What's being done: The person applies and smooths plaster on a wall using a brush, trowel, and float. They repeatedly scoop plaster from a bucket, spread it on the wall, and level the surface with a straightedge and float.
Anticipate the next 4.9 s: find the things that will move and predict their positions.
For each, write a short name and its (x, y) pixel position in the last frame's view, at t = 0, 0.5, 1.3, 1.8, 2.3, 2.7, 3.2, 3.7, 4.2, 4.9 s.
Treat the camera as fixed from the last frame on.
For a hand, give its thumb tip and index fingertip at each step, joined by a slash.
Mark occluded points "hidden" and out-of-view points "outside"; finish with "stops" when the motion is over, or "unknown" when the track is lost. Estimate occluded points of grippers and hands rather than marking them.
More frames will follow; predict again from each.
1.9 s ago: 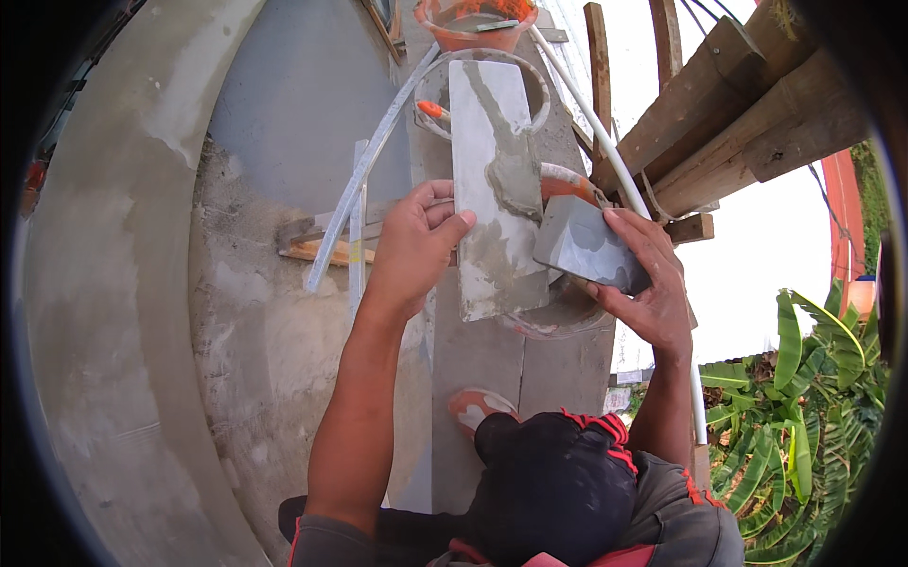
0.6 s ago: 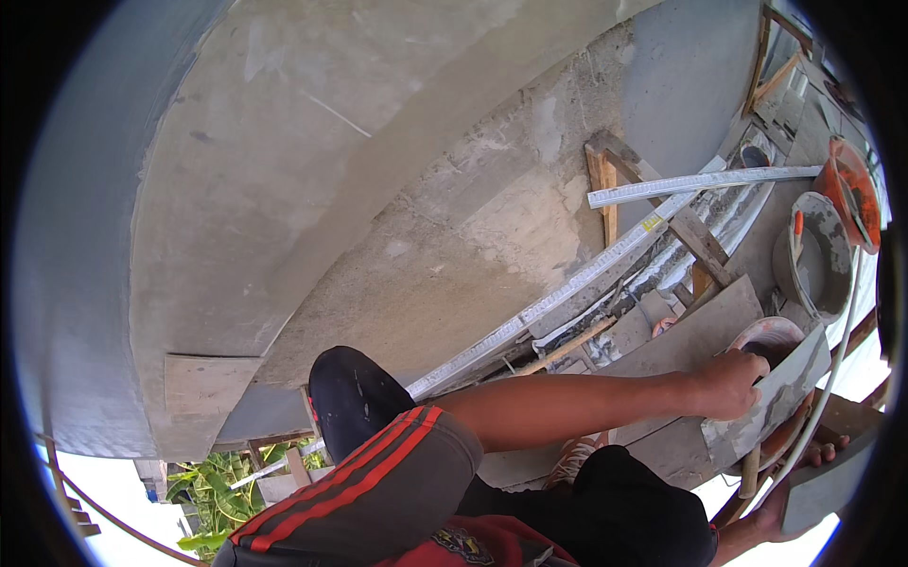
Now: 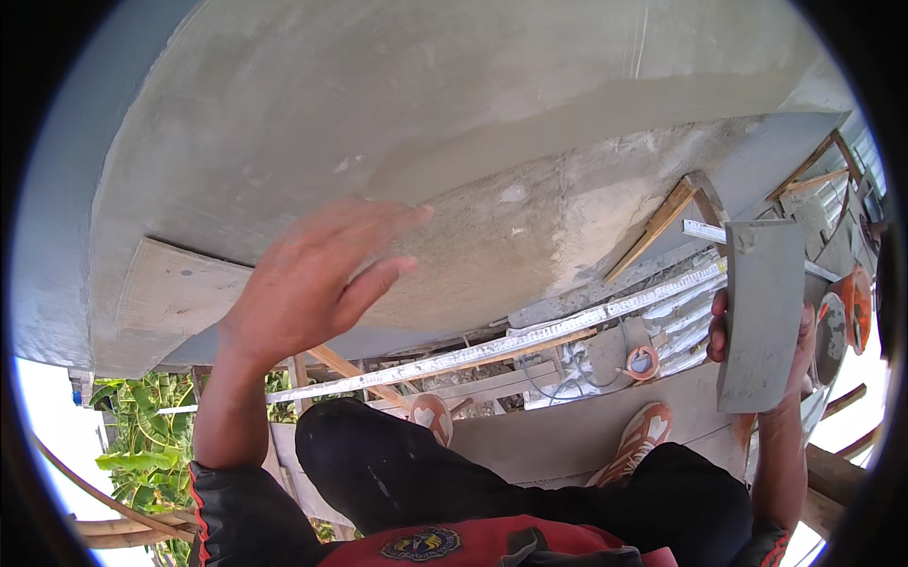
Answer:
grey sponge float block: (762, 315) (498, 319) (423, 269) (412, 229) (381, 235) (390, 221) (393, 224) (398, 222) (387, 241) (432, 198)
steel plastering trowel with wooden handle: (794, 418) (763, 410) hidden hidden hidden hidden hidden hidden hidden hidden
left hand: (395, 269)/(415, 224) (177, 94)/(144, 77) (218, 74)/outside (203, 70)/outside (202, 72)/outside (201, 68)/outside (205, 71)/outside (212, 82)/(232, 9) (251, 85)/(273, 18) unknown
right hand: (800, 301)/(739, 278) (526, 280)/(477, 294) (435, 292)/(428, 246) (410, 259)/(417, 219) (377, 254)/(392, 214) (386, 248)/(396, 208) (392, 246)/(400, 205) (403, 244)/(407, 206) (381, 271)/(431, 238) (406, 235)/(455, 203)

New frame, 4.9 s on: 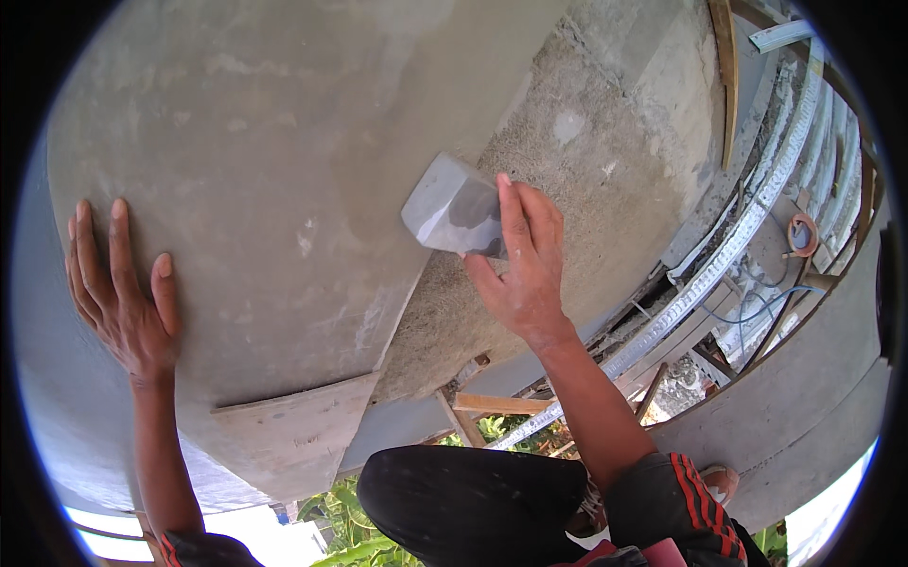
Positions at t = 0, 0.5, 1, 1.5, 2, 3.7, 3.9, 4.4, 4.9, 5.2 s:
grey sponge float block: (457, 210) (397, 293) (410, 279) (402, 294) (497, 192) (447, 217) (398, 336) (434, 196) (514, 135) (450, 233)
right hand: (464, 269)/(482, 197) (437, 316)/(416, 265) (442, 294)/(435, 239) (418, 324)/(412, 272) (531, 201)/(505, 165) (459, 249)/(494, 177) (428, 344)/(424, 301) (450, 247)/(473, 166) (553, 143)/(512, 116) (470, 238)/(453, 201)

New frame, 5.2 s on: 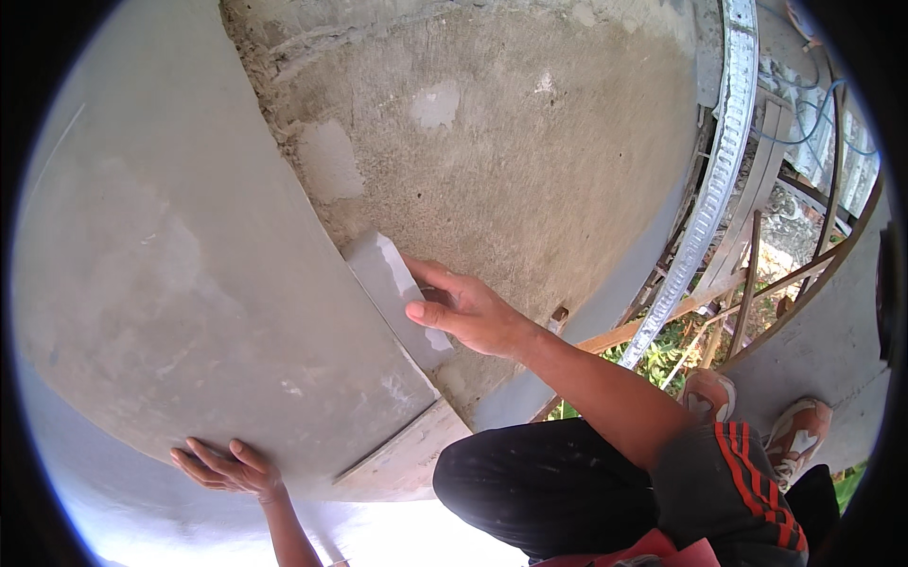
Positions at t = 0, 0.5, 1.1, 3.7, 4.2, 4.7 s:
grey sponge float block: (397, 298) (365, 242) (347, 159) hidden hidden hidden
right hand: (406, 303)/(393, 255) (377, 254)/(359, 202) (383, 216)/(376, 90) unknown

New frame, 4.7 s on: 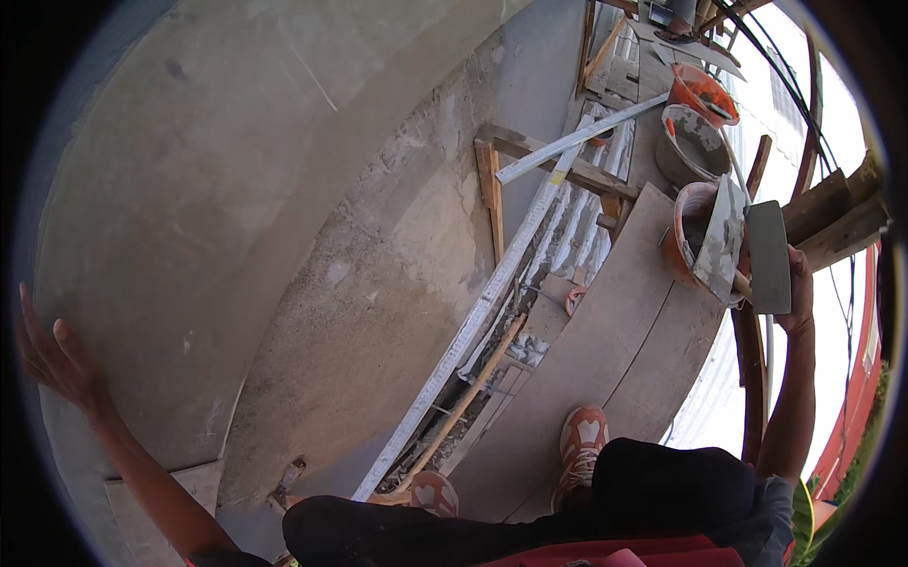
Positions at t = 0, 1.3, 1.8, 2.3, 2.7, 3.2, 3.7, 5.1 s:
grey sponge float block: (768, 257) (332, 286) (302, 277) (297, 281) (306, 267) (312, 261) (303, 300) (256, 381)
left hand: (67, 311)/(35, 270) (161, 127)/(175, 51) (153, 129)/(172, 54) (158, 132)/(172, 52) (164, 134)/(177, 61) (168, 136)/(180, 64) (180, 143)/(196, 72) unknown
right hand: (787, 242)/(761, 234) (353, 292)/(324, 276) (317, 297)/(298, 269) (314, 296)/(294, 274) (324, 282)/(304, 263) (327, 264)/(311, 250) (321, 293)/(303, 286) (272, 403)/(256, 355)

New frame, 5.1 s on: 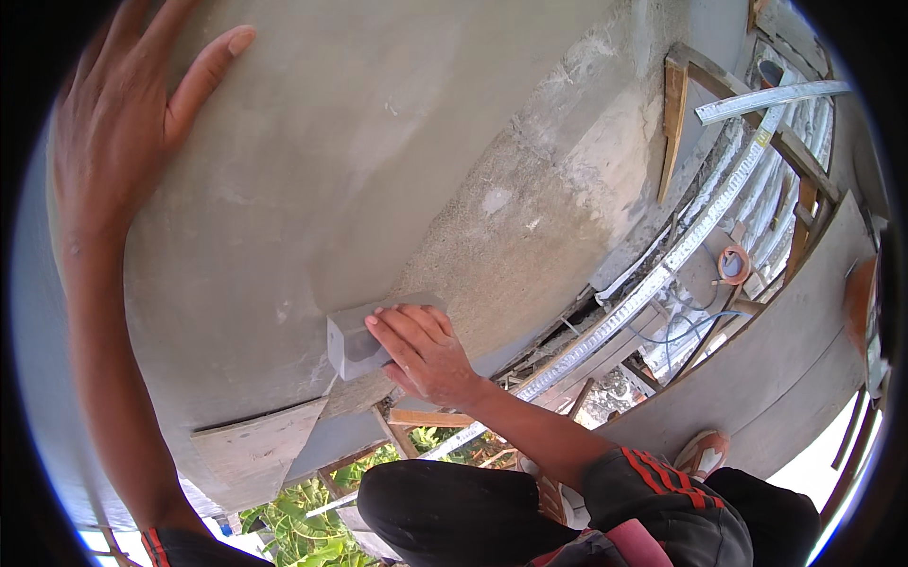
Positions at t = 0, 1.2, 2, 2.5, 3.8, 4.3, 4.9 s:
grey sponge float block: (369, 337) (464, 167) (547, 101) (457, 214) (532, 110) (509, 131) (394, 247)
right hand: (387, 358)/(372, 313) (441, 224)/(495, 158) (586, 89)/(541, 75) (481, 203)/(445, 191) (503, 148)/(571, 94) (483, 174)/(544, 118) (402, 290)/(421, 214)

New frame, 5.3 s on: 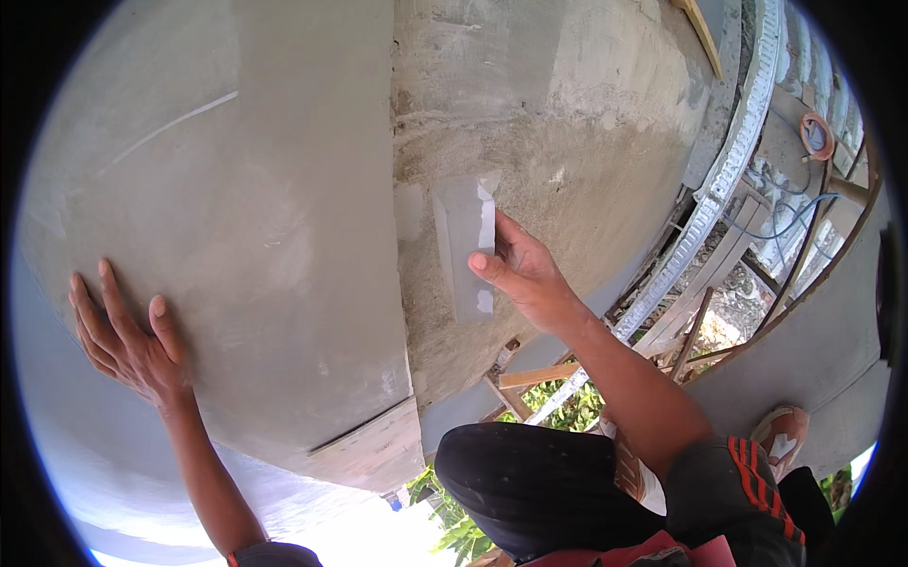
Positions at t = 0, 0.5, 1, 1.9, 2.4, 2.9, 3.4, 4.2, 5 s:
grey sponge float block: (465, 248) (406, 248) (408, 256) (635, 210) (863, 332) hidden hidden hidden hidden
left hand: (156, 296)/(103, 257) (148, 309)/(92, 269) (145, 308)/(91, 269) (156, 301)/(103, 288) (485, 485)/(516, 467) (478, 492)/(519, 450) (486, 440)/(495, 422) unknown
right hand: (470, 256)/(473, 205) (420, 262)/(414, 213) (428, 275)/(420, 222) (597, 260)/(610, 173) (818, 396)/(860, 285) unknown

